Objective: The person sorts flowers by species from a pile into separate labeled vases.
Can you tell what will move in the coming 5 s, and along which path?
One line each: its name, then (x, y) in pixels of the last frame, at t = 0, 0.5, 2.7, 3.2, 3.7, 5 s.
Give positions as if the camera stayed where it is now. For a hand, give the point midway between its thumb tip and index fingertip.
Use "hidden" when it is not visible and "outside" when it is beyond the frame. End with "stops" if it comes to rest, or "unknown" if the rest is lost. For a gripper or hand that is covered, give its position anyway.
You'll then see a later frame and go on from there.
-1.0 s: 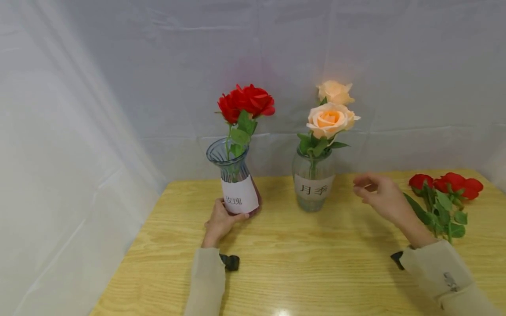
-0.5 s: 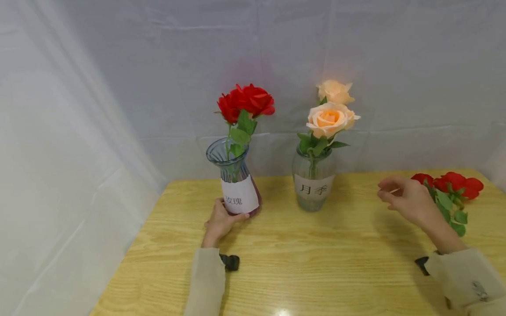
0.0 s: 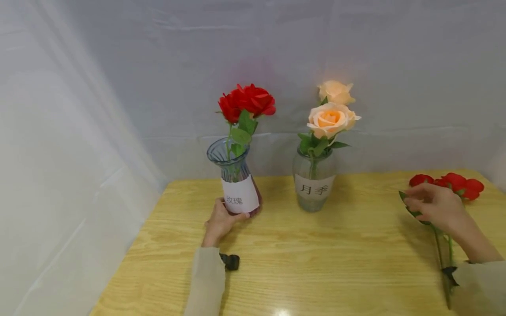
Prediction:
open red rose with light green stem: (455, 200) (455, 200) hidden hidden (474, 195) (475, 185)
right hand: (394, 196) (413, 203) unknown

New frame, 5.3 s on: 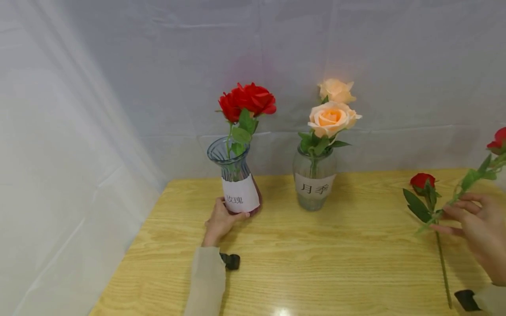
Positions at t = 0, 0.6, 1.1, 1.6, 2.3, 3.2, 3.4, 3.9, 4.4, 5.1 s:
open red rose with light green stem: (475, 177) (461, 169) (452, 165) (445, 162) (431, 158) (408, 155) (401, 155) (387, 152) (354, 151) (328, 134)
right hand: (439, 197) (421, 188) (409, 184) (395, 181) (380, 173) (353, 167) (345, 163) (333, 156) (306, 149) (275, 140)

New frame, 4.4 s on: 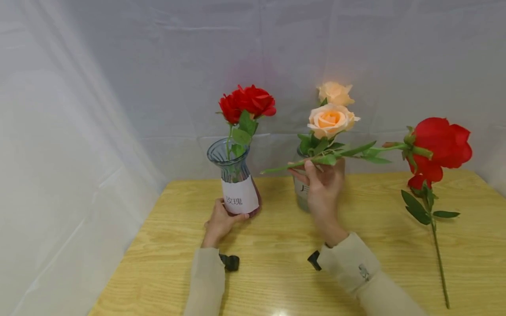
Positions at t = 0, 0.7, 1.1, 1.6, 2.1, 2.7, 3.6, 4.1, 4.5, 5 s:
open red rose with light green stem: (353, 152) (328, 135) (297, 125) (264, 108) (244, 119) (247, 132) stops
right hand: (306, 151) (275, 141) (252, 139) (238, 138) (230, 151) (235, 153) (265, 177) (283, 186) (291, 191) (312, 191)

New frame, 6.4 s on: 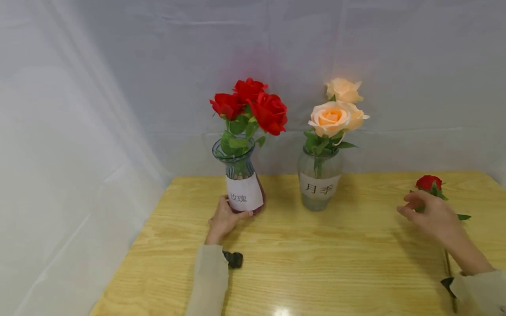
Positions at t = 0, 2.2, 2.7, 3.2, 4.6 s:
red rosebud with dark leaves: (442, 202) hidden hidden (454, 198) (465, 179)

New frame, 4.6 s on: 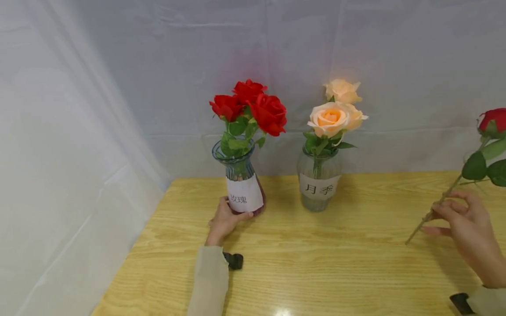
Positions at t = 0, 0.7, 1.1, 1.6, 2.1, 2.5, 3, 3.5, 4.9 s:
red rosebud with dark leaves: (462, 176) (466, 176) (455, 165) (443, 164) (434, 166) (421, 166) (406, 167) (391, 167) (371, 155)
right hand: (426, 196) (419, 188) (407, 176) (395, 173) (383, 173) (369, 172) (354, 169) (341, 170) (315, 158)

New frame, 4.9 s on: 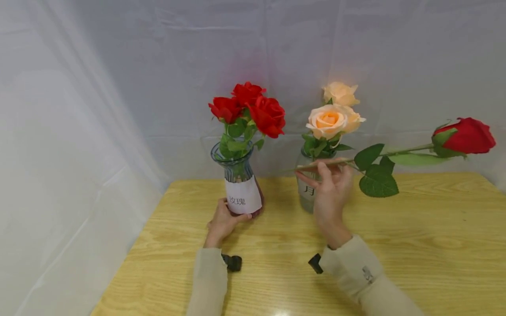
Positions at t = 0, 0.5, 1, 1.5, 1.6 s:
red rosebud with dark leaves: (368, 157) (349, 150) (329, 141) (307, 145) (301, 144)
right hand: (314, 160) (292, 156) (277, 149) (257, 150) (252, 150)

